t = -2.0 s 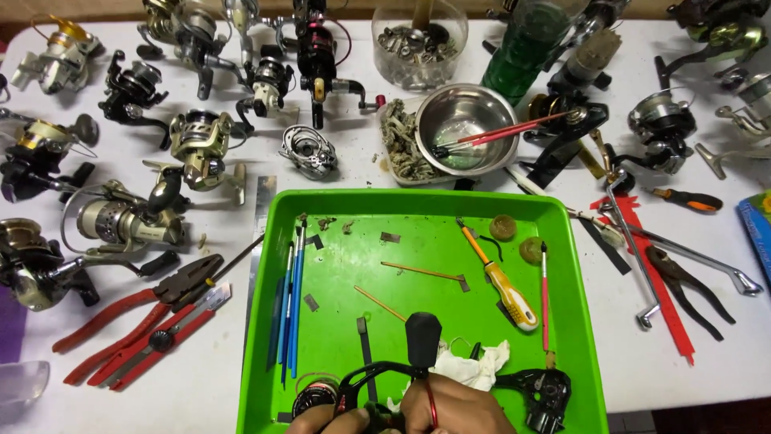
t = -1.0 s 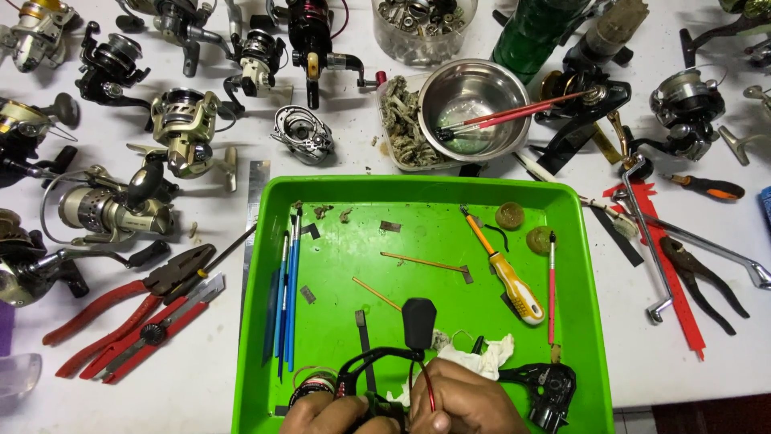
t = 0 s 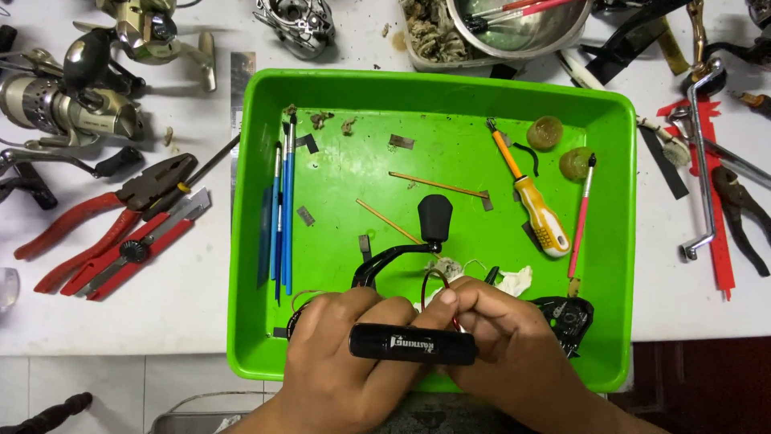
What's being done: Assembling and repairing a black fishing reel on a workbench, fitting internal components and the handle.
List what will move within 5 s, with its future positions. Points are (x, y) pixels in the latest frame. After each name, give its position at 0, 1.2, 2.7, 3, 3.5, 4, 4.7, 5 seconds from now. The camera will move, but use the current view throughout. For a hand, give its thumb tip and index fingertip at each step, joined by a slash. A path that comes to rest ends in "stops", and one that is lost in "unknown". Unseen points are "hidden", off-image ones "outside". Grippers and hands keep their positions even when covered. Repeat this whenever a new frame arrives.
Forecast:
black fishing reel with red bail: (404, 325) (398, 258) (307, 119) (306, 119) (321, 130) (329, 148) (322, 154) (321, 154)
small silver shaft sleeve: hidden hidden (323, 97) (326, 99) (356, 137) (377, 163) (373, 165) (373, 158)
left hand: (436, 334)/(451, 295) (434, 295)/(434, 255) (320, 117)/(302, 50) (321, 119)/(303, 51) (354, 148)/(348, 82) (355, 176)/(364, 105) (356, 176)/(354, 112) (356, 172)/(345, 105)
right hand: (437, 354)/(441, 340) (460, 290)/(447, 274) (445, 242)/(429, 218) (435, 237)/(430, 225) (436, 164)/(442, 114) (363, 174)/(358, 151) (371, 167)/(371, 158) (372, 166)/(375, 155)

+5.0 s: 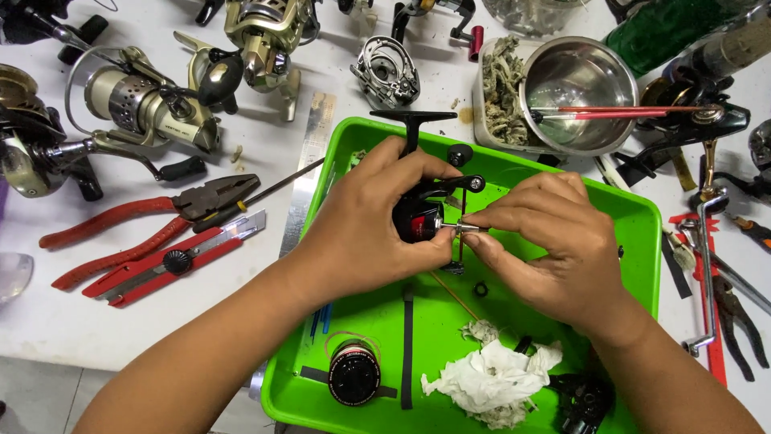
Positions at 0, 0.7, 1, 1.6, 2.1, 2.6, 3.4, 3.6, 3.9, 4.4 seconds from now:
black fishing reel with red bail: (419, 215) (400, 221) (401, 219) (427, 235) (463, 246) (511, 206) (501, 199) (508, 191) (499, 159) (490, 144)
small silver shaft sleeve: (467, 228) (410, 172) (400, 173) (420, 180) (451, 185) (528, 163) (562, 193) (575, 191) (543, 158) (530, 128)
left hand: (447, 236)/(455, 178) (401, 176)/(459, 188) (393, 181)/(452, 194) (427, 200)/(490, 197) (452, 201)/(517, 205) (514, 209)/(535, 166) (536, 232)/(527, 158) (535, 234)/(536, 143) (514, 195)/(530, 118) (510, 168)/(515, 96)
right hand: (465, 234)/(468, 225) (499, 275)/(511, 201) (500, 290)/(524, 204) (569, 286)/(597, 188) (629, 307)/(701, 200) (729, 276)/outside (592, 294)/(597, 257) (622, 294)/(639, 256) outside outside

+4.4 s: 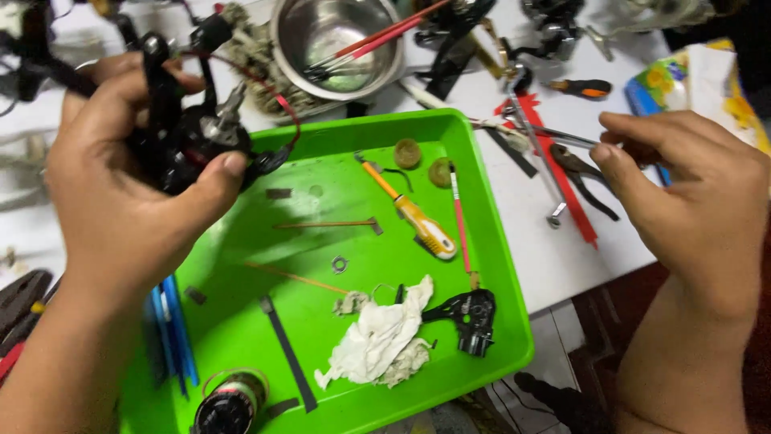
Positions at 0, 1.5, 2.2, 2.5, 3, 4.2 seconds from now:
black fishing reel with red bail: (193, 145) (202, 161) (155, 150) (149, 148) (159, 136) (102, 157)
small silver shaft sleeve: (229, 108) (244, 136) (192, 118) (188, 113) (181, 105) (131, 117)
crumpled white tissue: (378, 341) (351, 367) (359, 355) (351, 360) (352, 355) (371, 350)
left hand: (234, 158)/(189, 84) (241, 181)/(192, 108) (203, 161)/(150, 98) (198, 156)/(144, 94) (192, 149)/(148, 89) (149, 170)/(97, 107)
right hand: (597, 145)/(603, 120) (384, 372)/(379, 357) (407, 355)/(383, 346) (397, 365)/(373, 352) (395, 356)/(397, 368) (403, 352)/(389, 347)

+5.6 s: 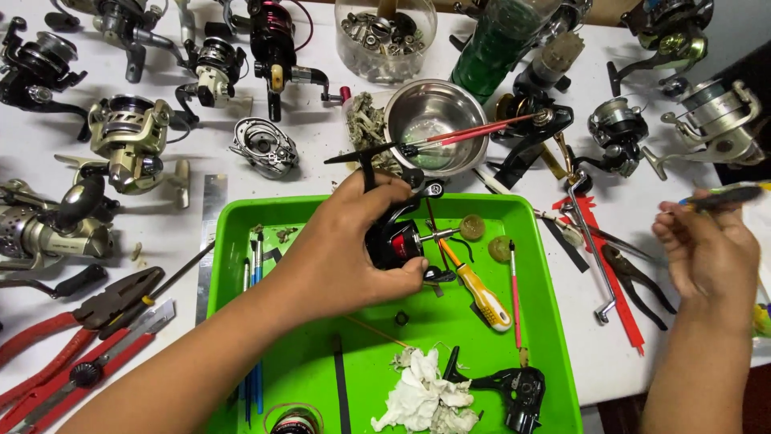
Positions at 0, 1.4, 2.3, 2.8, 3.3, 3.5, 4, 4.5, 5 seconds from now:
black fishing reel with red bail: (395, 239) (410, 262) (408, 259) (391, 236) (366, 227) stops
black and orange screwdriver: (720, 199) (520, 263) (593, 268) (665, 239) (673, 177) (642, 191) (620, 201) stops
small silver shaft sleeve: (442, 234) (451, 268) (454, 261) (429, 227) hidden hidden hidden (395, 216) (396, 222)
left hand: (421, 266)/(412, 195) (434, 291)/(430, 232) (433, 285)/(430, 225) (415, 229)/(421, 214) (380, 200)/(401, 194) (375, 203)/(397, 197) (377, 205)/(396, 197) (374, 209)/(391, 188) (383, 216)/(396, 199)
right hand: (677, 206)/(689, 205) (465, 278)/(468, 248) (503, 271)/(520, 239) (591, 259)/(613, 225) (657, 210)/(673, 189) (642, 217)/(645, 203) (638, 183)/(639, 173) (407, 230)/(406, 213) (407, 227)/(407, 221)

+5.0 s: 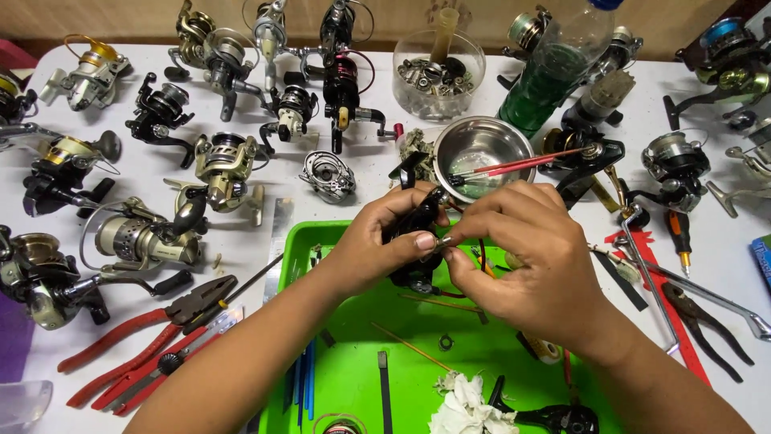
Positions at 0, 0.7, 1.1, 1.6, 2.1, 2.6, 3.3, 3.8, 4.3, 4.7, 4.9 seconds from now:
black fishing reel with red bail: (416, 247) (421, 254) (419, 252) (417, 249) (415, 224) (404, 206) (402, 206) (397, 209) (401, 214) (422, 239) (423, 242)
small silver shaft sleeve: (443, 244) (451, 256) (448, 255) (447, 248) (435, 210) (428, 195) (424, 198) (415, 197) (421, 203) (454, 244) (457, 250)
left hand: (432, 238)/(444, 224) (440, 252)/(447, 235) (438, 249)/(449, 235) (438, 240)/(449, 227) (426, 212)/(434, 200) (415, 202)/(417, 186) (410, 203)/(412, 182) (402, 201)/(408, 182) (410, 207)/(414, 184) (442, 240)/(445, 218) (446, 241)/(446, 220)
right hand: (454, 249)/(455, 243) (459, 258)/(459, 250) (463, 253)/(466, 256) (459, 241)/(461, 241) (450, 298)/(448, 284) (402, 270)/(398, 253) (398, 287)/(408, 286) (435, 324)/(431, 320) (464, 294)/(464, 290) (482, 242)/(487, 221) (455, 250)/(460, 241)

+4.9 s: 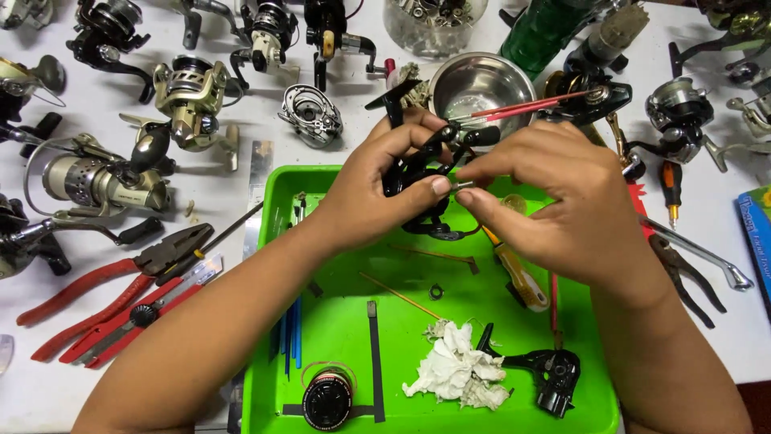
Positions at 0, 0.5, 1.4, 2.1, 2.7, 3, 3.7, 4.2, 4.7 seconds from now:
black fishing reel with red bail: (419, 183) (416, 184) (414, 174) (409, 169) (395, 155) (390, 152) (385, 165) (386, 178) (397, 198)
small silver shaft sleeve: (460, 186) (459, 187) (470, 183) (501, 164) (500, 213) (433, 276) stops
left hand: (444, 182)/(445, 160) (432, 162)/(434, 158) (430, 164)/(428, 146) (423, 156)/(421, 143) (399, 127)/(408, 126) (382, 116)/(398, 121) (353, 108)/(405, 125) (362, 119)/(411, 142) (384, 140)/(422, 159)
right hand: (456, 190)/(461, 179) (471, 187)/(474, 184) (486, 183)/(487, 181) (519, 167)/(509, 162) (508, 212)/(503, 210) (443, 281)/(441, 272) (451, 236)/(459, 215) (496, 192)/(494, 157) (506, 172)/(505, 171)

